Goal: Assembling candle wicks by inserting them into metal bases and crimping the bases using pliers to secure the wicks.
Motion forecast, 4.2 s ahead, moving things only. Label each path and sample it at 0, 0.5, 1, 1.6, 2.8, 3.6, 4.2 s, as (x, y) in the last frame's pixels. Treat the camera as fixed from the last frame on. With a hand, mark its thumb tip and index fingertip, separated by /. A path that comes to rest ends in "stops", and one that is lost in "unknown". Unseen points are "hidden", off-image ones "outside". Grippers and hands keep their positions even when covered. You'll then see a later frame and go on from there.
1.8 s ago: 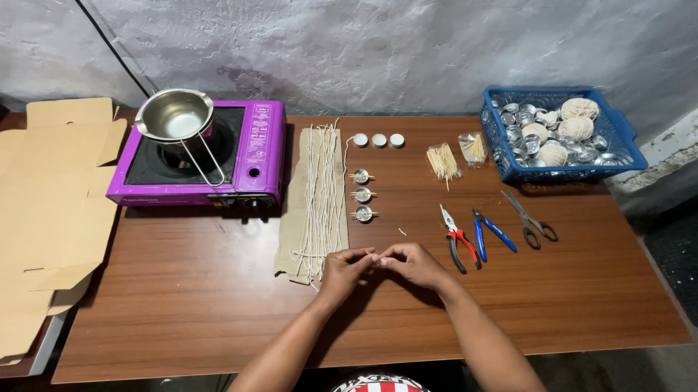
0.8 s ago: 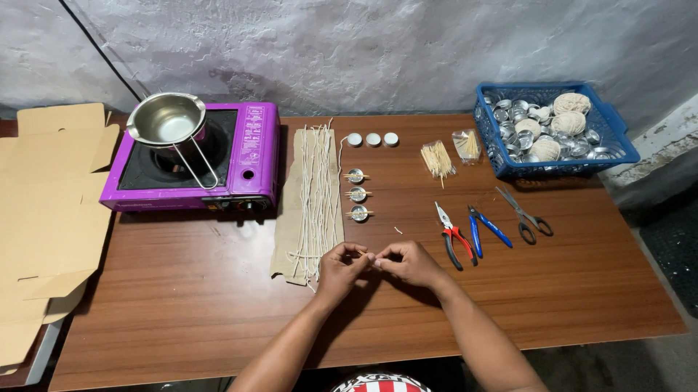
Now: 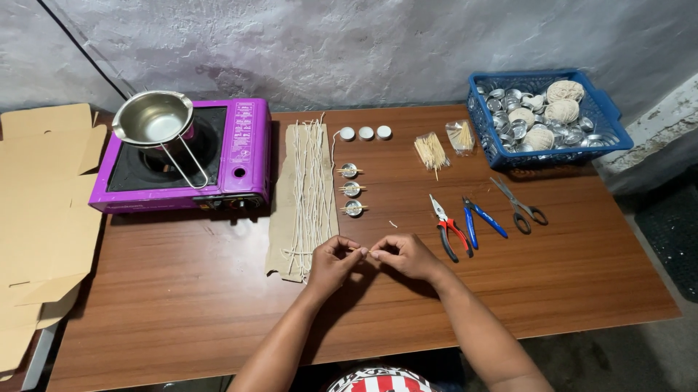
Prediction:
small bundle of wooden toothpicks: (365, 252) (366, 254) (362, 248) (364, 249) (367, 253) (371, 267) (361, 253)
left hand: (365, 252)/(358, 248) (363, 256)/(365, 254) (358, 254)/(359, 251) (361, 252)/(360, 252) (364, 257)/(364, 255) (368, 269)/(367, 267) (359, 254)/(359, 255)
right hand: (374, 255)/(370, 253) (372, 257)/(375, 255) (468, 189)/(468, 184) (480, 190)/(480, 184) (371, 257)/(369, 256) (375, 260)/(380, 260) (365, 259)/(367, 256)

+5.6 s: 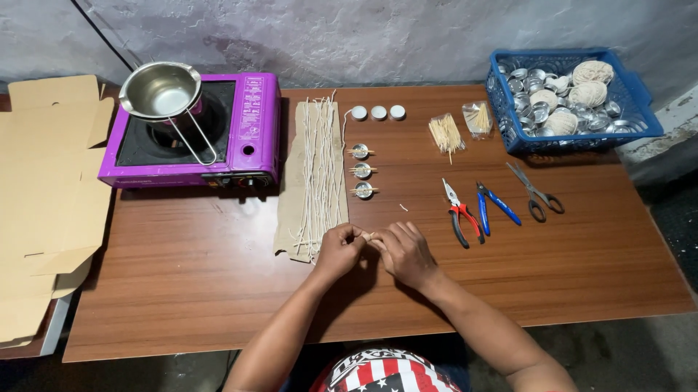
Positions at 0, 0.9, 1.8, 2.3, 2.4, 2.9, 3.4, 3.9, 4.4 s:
blue-handled wire cutters: (491, 205) (491, 205) (462, 215) (392, 259) (391, 258) (392, 258) (390, 257) (435, 233) (488, 205)
left hand: (364, 238)/(368, 243) (368, 231)/(369, 228) stops
right hand: (372, 241)/(375, 239) (429, 210)/(434, 200) (472, 217)/(462, 212) (399, 253)/(375, 252) (398, 253)/(375, 251) (396, 251)/(376, 250) (394, 255)/(380, 255) (436, 242)/(435, 234) (484, 215)/(494, 202)

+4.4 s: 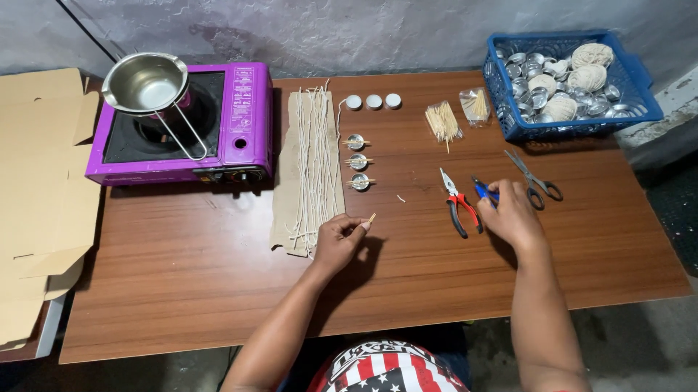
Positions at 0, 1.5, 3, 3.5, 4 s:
small bundle of wooden toothpicks: (369, 222) (379, 242) (369, 258) (377, 245) (381, 236)
left hand: (367, 226)/(368, 221) (377, 243)/(377, 239) (370, 249)/(367, 256) (371, 245)/(375, 235) (376, 244)/(379, 237)
right hand: (483, 204)/(493, 191) (385, 243)/(383, 241) (378, 256)/(376, 255) (384, 243)/(382, 245) (385, 238)/(384, 238)

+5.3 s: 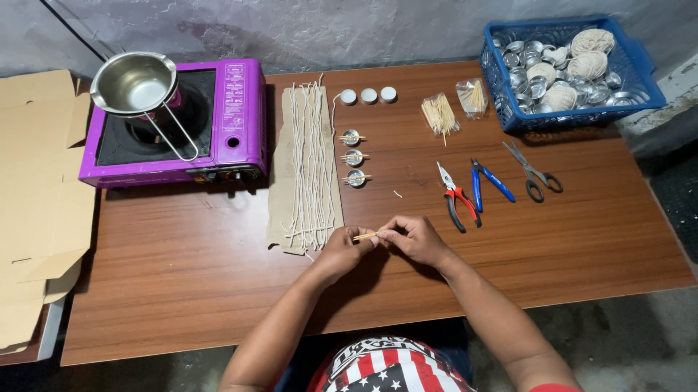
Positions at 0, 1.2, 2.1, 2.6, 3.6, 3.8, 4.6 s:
small bundle of wooden toothpicks: (366, 236) (372, 234) (368, 221) stops
red and black needle-nose pliers: (455, 193) (455, 193) (460, 191) (406, 241) (399, 243) stops
left hand: (380, 242)/(379, 240) (379, 242)/(379, 239) (370, 228)/(371, 226) (366, 226)/(367, 223) stops
right hand: (380, 235)/(379, 237) (385, 235)/(384, 234) (453, 198)/(467, 204) (410, 257)/(416, 260) (396, 259)/(412, 261) (398, 257)/(412, 260) (395, 266)/(409, 262)

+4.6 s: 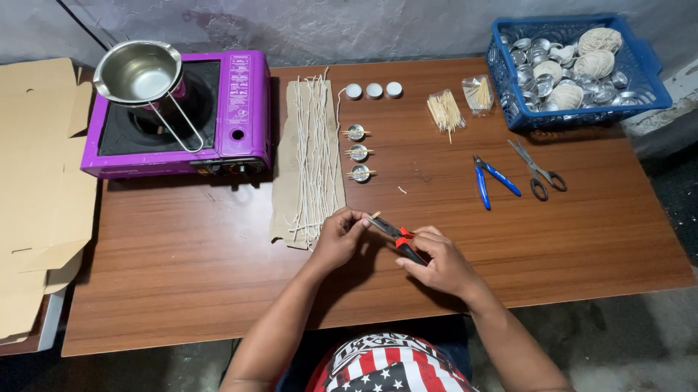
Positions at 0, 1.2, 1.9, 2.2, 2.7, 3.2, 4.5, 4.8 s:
small bundle of wooden toothpicks: (371, 218) (368, 216) (367, 215) (367, 216) (369, 247) stops
red and black needle-nose pliers: (402, 236) (397, 236) (396, 236) (397, 236) (401, 250) stops
left hand: (368, 221)/(370, 219) (366, 218)/(367, 216) (366, 218)/(366, 216) (366, 221)/(366, 220) (370, 251)/(371, 252) stops
right hand: (399, 262)/(413, 257) (395, 265)/(412, 261) (396, 263)/(410, 262) (397, 263)/(410, 259) (407, 279)/(418, 268) (406, 285)/(417, 269) (406, 277)/(418, 269) (408, 272)/(419, 268)

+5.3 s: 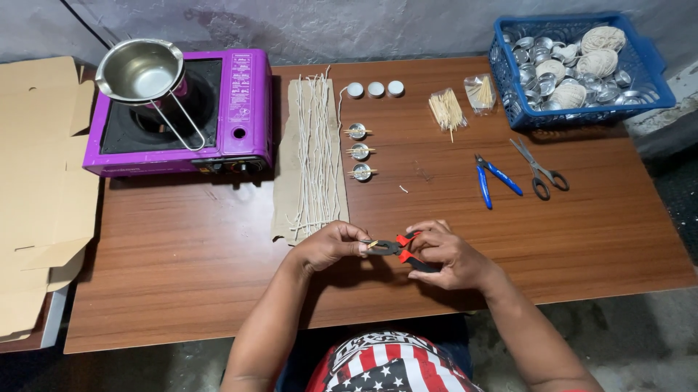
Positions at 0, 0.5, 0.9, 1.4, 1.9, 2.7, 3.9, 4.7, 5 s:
small bundle of wooden toothpicks: (370, 246) (370, 246) (370, 245) (370, 245) (374, 231) (373, 216) stops
red and black needle-nose pliers: (404, 248) (404, 248) (403, 248) (403, 247) (403, 241) (404, 237) (401, 235) stops
left hand: (370, 253)/(371, 253) (372, 255)/(372, 255) (371, 255)/(372, 253) (373, 253)/(373, 252) (377, 244)/(374, 246) (372, 218)/(371, 216) stops
right hand: (408, 276)/(421, 267) (408, 273)/(421, 266) (409, 273)/(423, 266) (407, 275)/(421, 266) (405, 276)/(417, 265) (402, 264)/(414, 265) stops

